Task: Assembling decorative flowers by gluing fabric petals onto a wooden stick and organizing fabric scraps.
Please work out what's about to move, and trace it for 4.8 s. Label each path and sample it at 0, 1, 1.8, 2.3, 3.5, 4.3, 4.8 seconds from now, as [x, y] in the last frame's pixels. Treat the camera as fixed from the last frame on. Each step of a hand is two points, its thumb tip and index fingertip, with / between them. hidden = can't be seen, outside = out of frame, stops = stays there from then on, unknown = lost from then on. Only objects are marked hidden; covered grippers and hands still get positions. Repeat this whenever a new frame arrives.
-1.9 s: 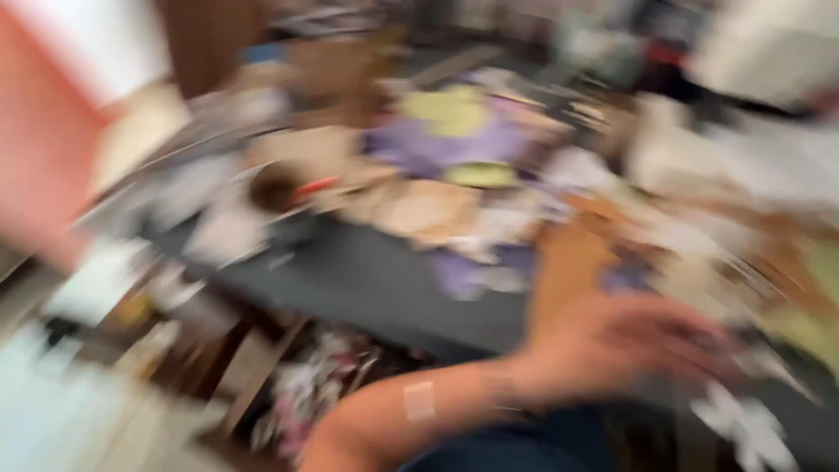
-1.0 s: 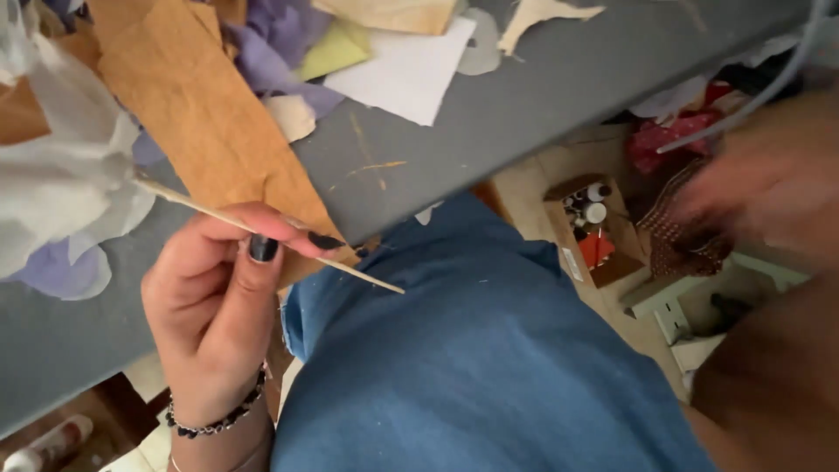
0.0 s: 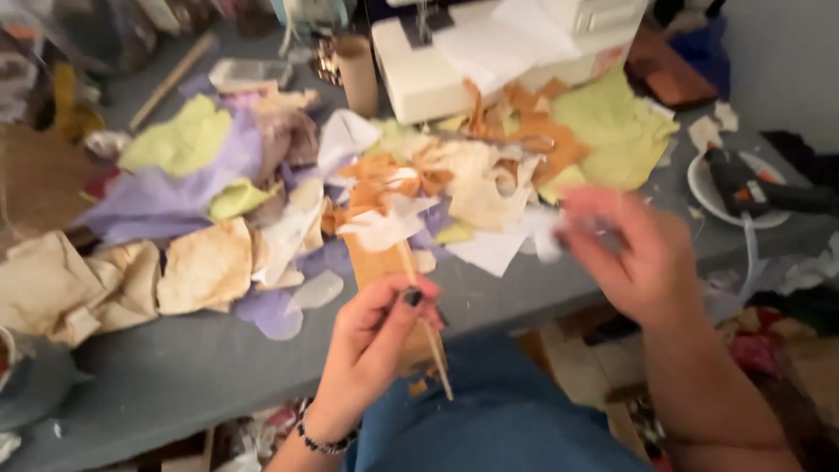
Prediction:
fabric flower on wooden stick: [389, 216] [330, 203] [367, 265] [446, 230] [461, 232] [442, 212] [438, 206]
white fabric petal cutout: [545, 233] [438, 266] [458, 257] [444, 267] [458, 262] [444, 229] [446, 220]
left hand: [412, 299]/[435, 291] [388, 273]/[411, 271] [412, 330]/[439, 329] [449, 311]/[469, 316] [463, 318]/[472, 314] [410, 231]/[398, 236] [407, 221]/[430, 230]
right hand: [564, 232]/[565, 207] [465, 273]/[452, 213] [480, 248]/[481, 246] [482, 260]/[487, 262] [490, 265]/[493, 257] [463, 226]/[467, 220] [472, 214]/[466, 212]

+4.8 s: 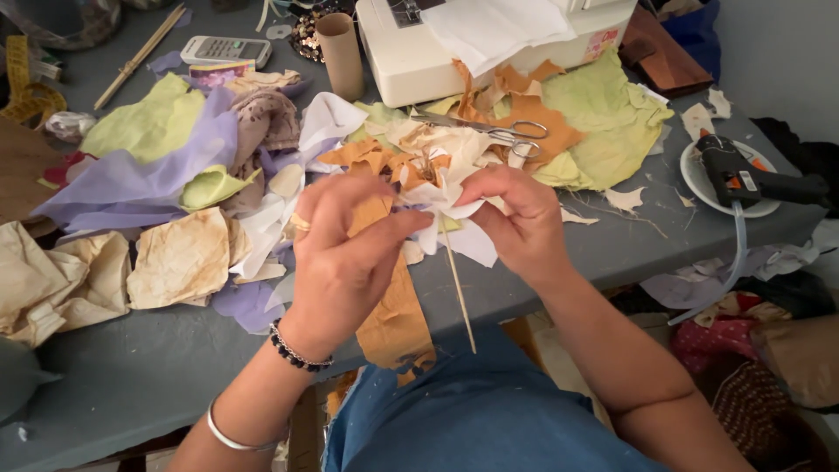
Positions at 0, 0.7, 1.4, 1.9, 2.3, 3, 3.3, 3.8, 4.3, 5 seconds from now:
fabric flower on wooden stick: [433, 194] [431, 192] [439, 191] [448, 182] [441, 197] [461, 388] [468, 394] [464, 373] [461, 396] [459, 396]
white fabric petal cutout: [440, 210] [436, 205] [443, 212] [449, 201] [448, 226] [464, 396] [467, 406] [459, 388] [462, 396] [461, 390]
left hand: [400, 210]/[424, 220] [413, 204]/[420, 201] [418, 205]/[427, 200] [423, 202]/[433, 200] [431, 230]/[435, 220] [435, 420]/[443, 420] [447, 428]/[444, 430] [448, 413]/[424, 367] [444, 414]/[436, 373] [457, 418]/[435, 390]
right hand: [467, 203]/[461, 201] [453, 197]/[452, 195] [456, 203]/[457, 202] [466, 193]/[480, 178] [461, 232]/[439, 223] [481, 384]/[462, 360] [481, 383]/[451, 375] [477, 385]/[447, 346] [488, 395]/[476, 369] [468, 396]/[459, 373]

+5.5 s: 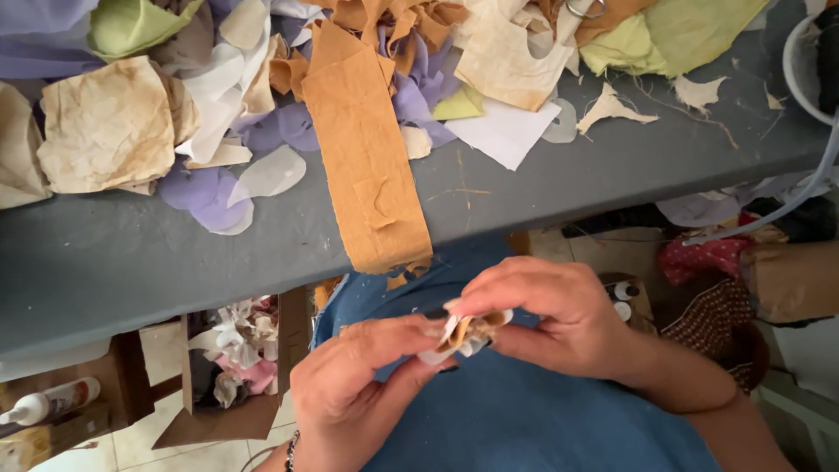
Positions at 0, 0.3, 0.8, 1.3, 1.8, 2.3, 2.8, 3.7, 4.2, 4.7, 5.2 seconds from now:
fabric flower on wooden stick: [469, 333] [464, 333] [459, 348] [454, 347] [457, 345] [452, 331] [452, 317] [446, 311] [445, 332] [459, 339] [433, 320]
white fabric petal cutout: [461, 336] [458, 341] [459, 348] [456, 337] [461, 339] [453, 334] [452, 317] [446, 311] [447, 332] [460, 340] [436, 320]
left hand: [450, 359]/[434, 339] [434, 358]/[426, 338] [441, 349]/[448, 334] [454, 354]/[445, 333] [456, 354]/[450, 336] [442, 331]/[450, 319] [443, 328]/[443, 321] [437, 320]/[443, 314] [431, 344]/[436, 342] [444, 348]/[452, 350] [421, 333]/[420, 326]
right hand: [479, 335]/[456, 307] [478, 335]/[459, 306] [469, 340]/[465, 324] [469, 330]/[470, 327] [476, 340]/[492, 324] [467, 325]/[497, 336] [466, 313]/[504, 281] [455, 306]/[467, 309] [472, 344]/[456, 301] [474, 329]/[473, 322] [482, 314]/[480, 306]

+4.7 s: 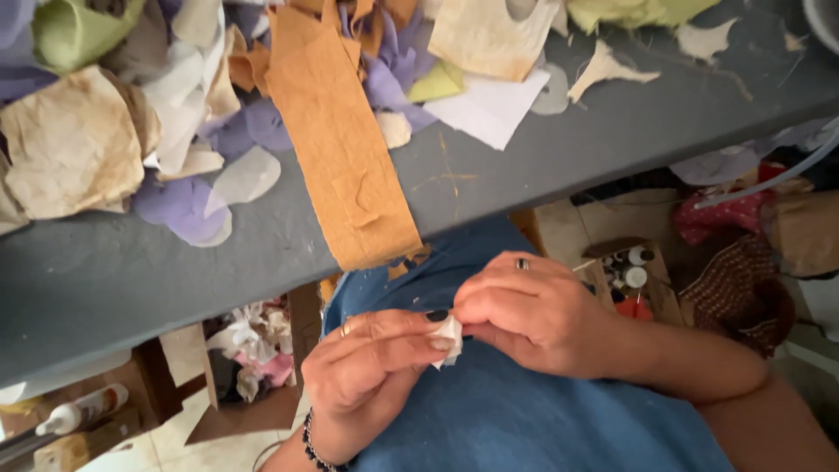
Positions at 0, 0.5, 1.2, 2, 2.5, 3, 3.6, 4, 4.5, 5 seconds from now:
fabric flower on wooden stick: [446, 338] [418, 320] [430, 304] [442, 339] [444, 337] [428, 315] [423, 296] [426, 295] [443, 247] [470, 233]
white fabric petal cutout: [447, 340] [420, 320] [432, 304] [443, 340] [445, 338] [429, 315] [424, 296] [428, 295] [446, 251] [467, 237]
left hand: [431, 349]/[439, 350] [408, 333]/[405, 326] [423, 316]/[419, 308] [431, 348]/[439, 349] [435, 345]/[438, 345] [416, 328]/[412, 320] [419, 310]/[409, 294] [420, 311]/[411, 296] [415, 336]/[359, 309] [447, 329]/[421, 333]
right hand: [459, 328]/[460, 319] [467, 311]/[465, 302] [444, 306]/[445, 296] [456, 326]/[458, 315] [445, 325]/[449, 310] [451, 352]/[431, 284] [430, 301]/[448, 286] [439, 296]/[444, 290] [490, 261]/[479, 251] [487, 259]/[484, 241]

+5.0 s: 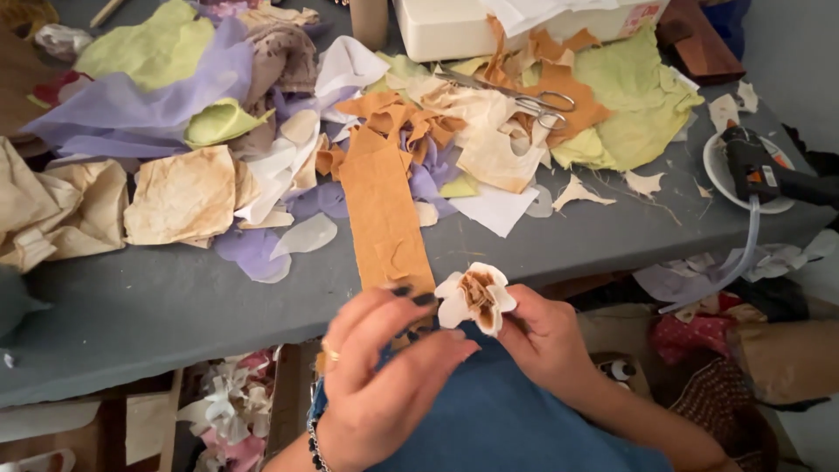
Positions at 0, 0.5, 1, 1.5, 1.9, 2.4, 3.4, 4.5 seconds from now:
fabric flower on wooden stick: [476, 298] [479, 313] [485, 308] [468, 302] [463, 305] [468, 310] [461, 309] [480, 309]
left hand: [468, 339]/[453, 334] [491, 355]/[457, 307] [498, 342]/[477, 311] [514, 359]/[491, 323] [504, 344]/[484, 334] [504, 371]/[478, 328] [490, 299]/[511, 288] [508, 316]/[507, 322]

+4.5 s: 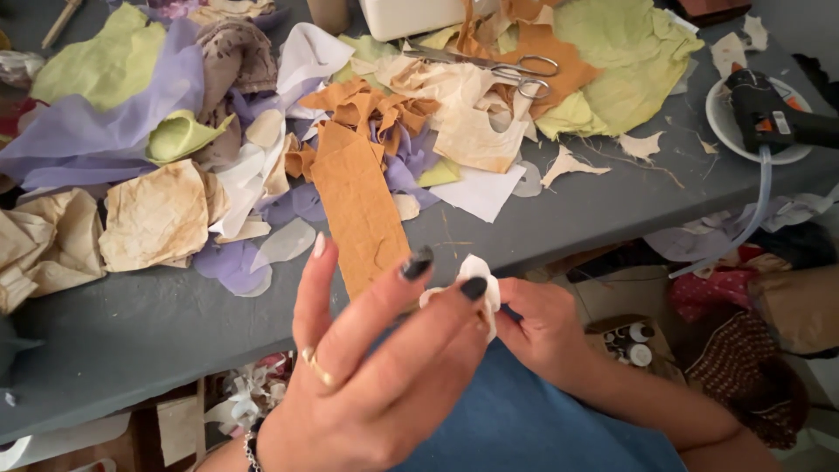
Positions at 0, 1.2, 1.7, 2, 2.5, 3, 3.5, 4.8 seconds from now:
fabric flower on wooden stick: [472, 299] [459, 337] [452, 353] [470, 305] [459, 297] [469, 302] [464, 304] [454, 320]
white fabric petal cutout: [476, 288] [467, 336] [461, 356] [470, 310] [460, 301] [472, 300] [466, 303] [457, 317]
left hand: [480, 321]/[479, 327] [428, 356]/[420, 335] [420, 315]/[416, 323] [405, 336]/[399, 303] [491, 359]/[454, 319] [457, 322]/[468, 328] [482, 341]/[456, 344] [485, 397]/[471, 354]
right hand: [487, 305]/[478, 301] [486, 316]/[474, 299] [479, 317]/[467, 317] [468, 325]/[465, 295] [465, 325]/[467, 302] [463, 324]/[466, 291] [463, 328]/[471, 298] [464, 322]/[472, 310]

